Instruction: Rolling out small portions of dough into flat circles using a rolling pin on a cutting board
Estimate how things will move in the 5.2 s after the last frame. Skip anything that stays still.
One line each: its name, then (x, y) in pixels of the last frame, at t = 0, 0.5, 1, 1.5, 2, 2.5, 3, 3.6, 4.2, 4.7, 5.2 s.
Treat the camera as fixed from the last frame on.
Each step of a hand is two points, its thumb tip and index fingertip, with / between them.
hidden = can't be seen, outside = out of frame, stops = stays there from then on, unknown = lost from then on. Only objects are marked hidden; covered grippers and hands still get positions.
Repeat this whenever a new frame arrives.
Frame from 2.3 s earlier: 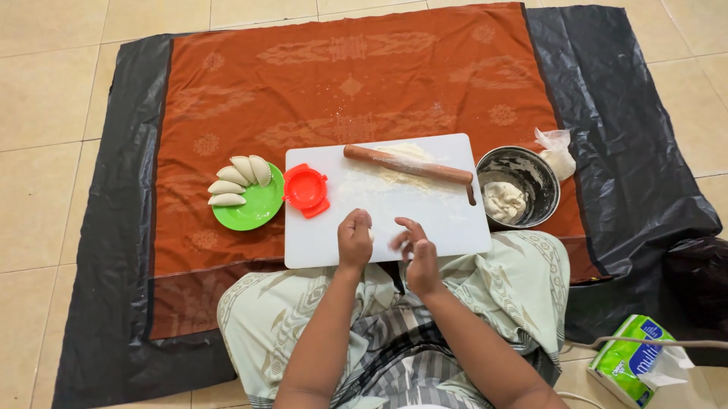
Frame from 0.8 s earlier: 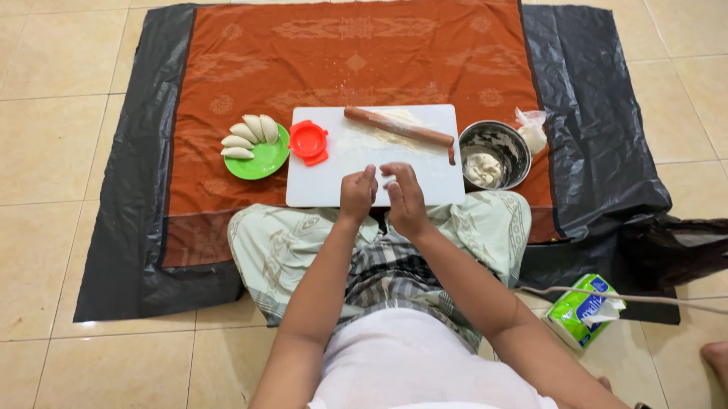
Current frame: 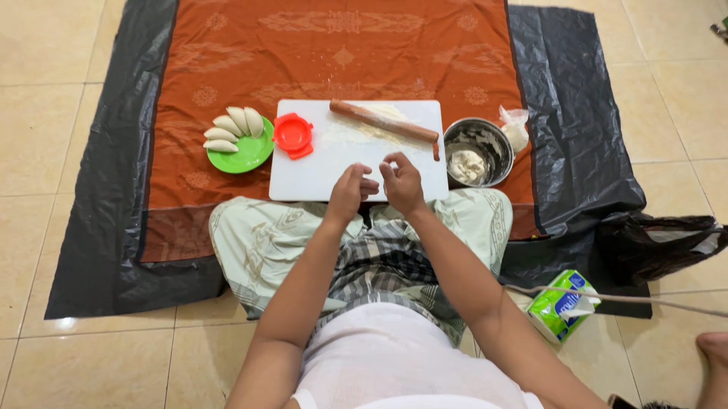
small white dough ball: hidden hidden hidden (399, 182) (373, 173) (389, 177) (403, 182) (362, 186) (404, 183) (359, 173) hidden
left hand: (360, 165)/(370, 172) (360, 160)/(369, 168) (358, 158)/(367, 156) (354, 163)/(369, 164) (363, 153)/(372, 165) (359, 146)/(372, 156) (377, 167)/(380, 163) (352, 163)/(363, 181) (353, 165)/(354, 158) (348, 150)/(357, 168) (352, 148)/(368, 155)
right hand: (383, 164)/(381, 165) (388, 174)/(374, 158) (380, 179)/(368, 180) (380, 174)/(392, 165) (407, 173)/(390, 149) (386, 172)/(372, 177) (420, 157)/(410, 160) (398, 185)/(382, 167) (385, 170)/(395, 169) (377, 191)/(368, 178) (379, 175)/(376, 179)

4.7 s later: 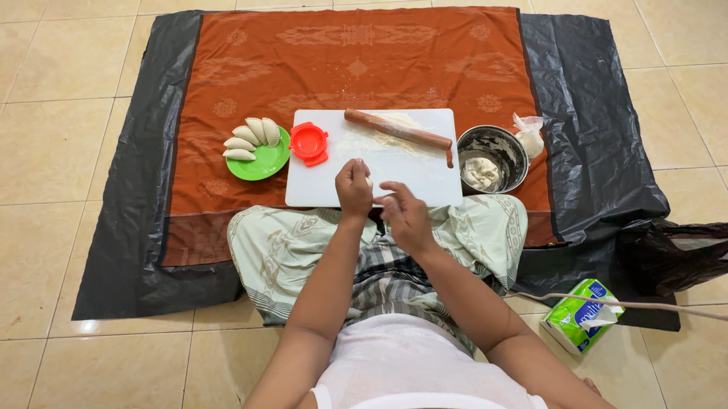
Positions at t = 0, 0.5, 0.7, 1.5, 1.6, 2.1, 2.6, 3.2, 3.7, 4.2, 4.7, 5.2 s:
small white dough ball: (369, 182) hidden hidden hidden (367, 186) (379, 201) (403, 199) (388, 191) (405, 167) (409, 181) stops
white plastic cutting board: (374, 157) (374, 157) (374, 157) (374, 157) (374, 157) (374, 157) (374, 157) (374, 157) (374, 157) (379, 169) (380, 171) (382, 176)
left hand: (357, 159)/(366, 177) (361, 157)/(377, 164) (370, 171)/(383, 161) (368, 172)/(375, 175) (357, 170)/(368, 179) (357, 168)/(371, 175) (393, 188)/(401, 175) (379, 164)/(386, 181) (371, 167)/(377, 168) (304, 177)/(298, 182) (304, 181)/(304, 180) (309, 186)/(308, 186)
right hand: (385, 198)/(377, 185) (387, 182)/(385, 187) (392, 169)/(396, 177) (411, 181)/(395, 160) (396, 189)/(379, 171) (384, 188)/(378, 196) (411, 171)/(404, 171) (407, 184)/(399, 170) (395, 164)/(403, 176) (392, 174)/(405, 178) (401, 176)/(409, 180) (397, 180)/(408, 183)

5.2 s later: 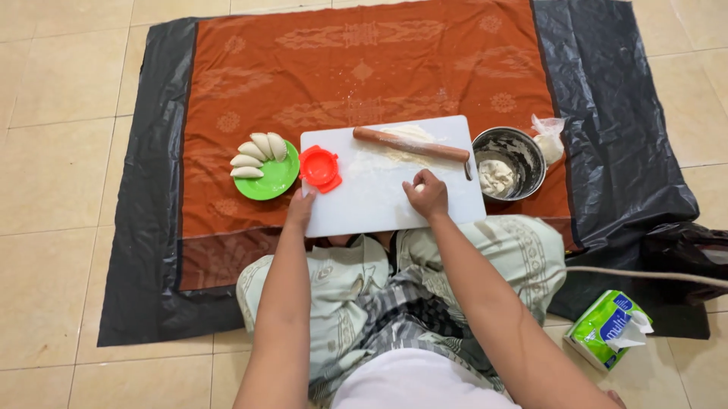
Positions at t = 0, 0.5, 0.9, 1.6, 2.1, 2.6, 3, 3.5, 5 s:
small white dough ball: (420, 187) (416, 189) (416, 190) (487, 187) (477, 190) (472, 199) (476, 206) (490, 204) (499, 183)
white plastic cutting board: (389, 176) (390, 177) (387, 176) (391, 181) (385, 175) (383, 184) (386, 191) (395, 186) (387, 186)
left hand: (315, 189)/(313, 188) (312, 190)/(312, 191) (309, 186)/(310, 189) (306, 164)/(313, 165) (306, 171)/(317, 168) (301, 186)/(314, 179) (294, 197)/(309, 188) (304, 199)/(315, 193) (318, 193)/(313, 187)
right hand: (404, 184)/(416, 186) (403, 186)/(415, 189) (401, 185)/(413, 188) (479, 172)/(480, 173) (469, 173)/(462, 170) (477, 180)/(463, 181) (479, 193)/(464, 184) (492, 195)/(476, 179) (487, 174)/(489, 173)

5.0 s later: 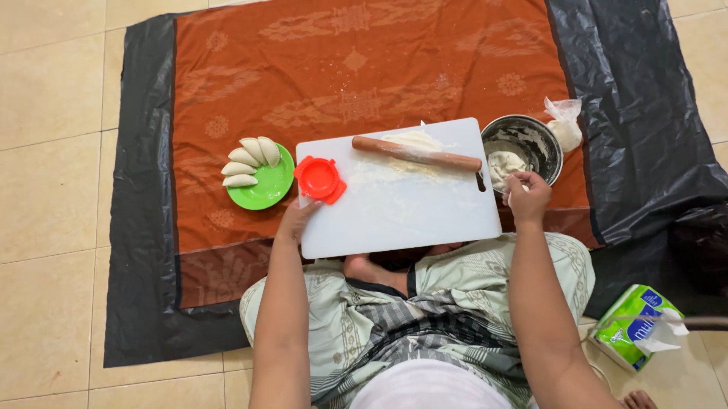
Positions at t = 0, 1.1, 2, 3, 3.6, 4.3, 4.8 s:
small white dough ball: (523, 189) (378, 220) (409, 223) hidden (408, 235) (382, 235) (404, 228)
white plastic cutting board: (396, 187) (381, 189) stops
left hand: (322, 203)/(316, 195) (368, 194)/(382, 212) (388, 207)/(394, 198) (379, 216)/(386, 200) (383, 224)/(392, 216) (353, 210)/(382, 218) (382, 226)/(395, 210)
right hand: (510, 177)/(512, 176) (415, 226)/(398, 218) (421, 196)/(410, 197) (404, 224)/(399, 228) (415, 204)/(412, 207) (390, 257)/(373, 228) (390, 221)/(403, 233)

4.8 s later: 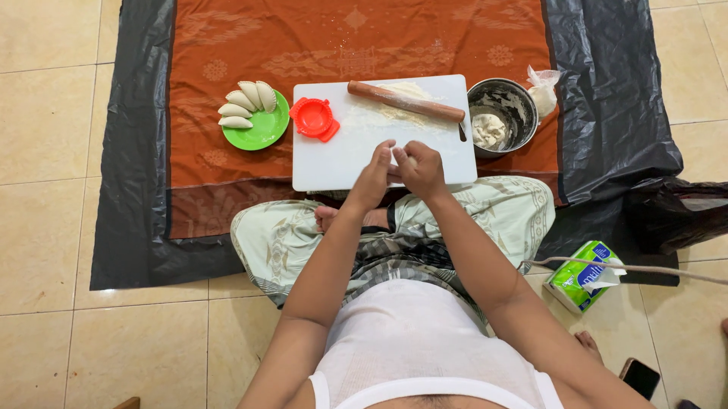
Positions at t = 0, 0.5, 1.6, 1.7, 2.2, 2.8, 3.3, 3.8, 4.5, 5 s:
small white dough ball: (405, 158) (397, 155) (416, 168) (407, 171) (466, 149) (481, 143) (465, 157) (400, 168) (386, 164) (376, 161)
left hand: (388, 147)/(398, 143) (397, 154)/(400, 148) (385, 154)/(389, 154) (395, 160)/(395, 156) (344, 136)/(344, 145) (301, 141)/(302, 147) (316, 154)/(316, 154) (388, 139)/(393, 155) (396, 156)/(400, 154) (370, 141)/(375, 148)
right hand: (394, 149)/(404, 163) (419, 157)/(404, 151) (400, 158)/(409, 155) (418, 146)/(415, 142) (459, 135)/(461, 134) (472, 133)/(479, 134) (456, 145)/(460, 141) (407, 156)/(395, 160) (428, 143)/(426, 142) (426, 165)/(415, 137)

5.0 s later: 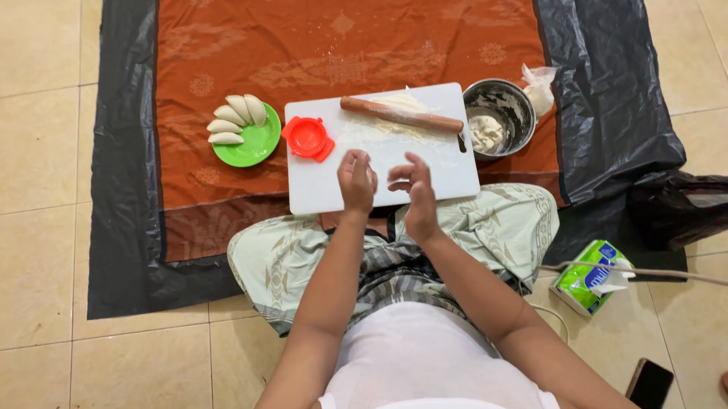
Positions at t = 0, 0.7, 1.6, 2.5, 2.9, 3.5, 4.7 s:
small white dough ball: (370, 175) hidden (369, 180) (368, 177) (385, 179) hidden hidden
left hand: (362, 154)/(367, 161) (389, 168)/(392, 156) (352, 161)/(375, 176) (356, 162)/(370, 170) (365, 159)/(377, 161) (396, 169)/(387, 154) (391, 161)/(390, 152)
right hand: (420, 182)/(408, 151) (414, 152)/(406, 160) (394, 201)/(380, 168) (392, 191)/(387, 163) (387, 181)/(379, 173) (414, 172)/(402, 160) (410, 169)/(402, 153)

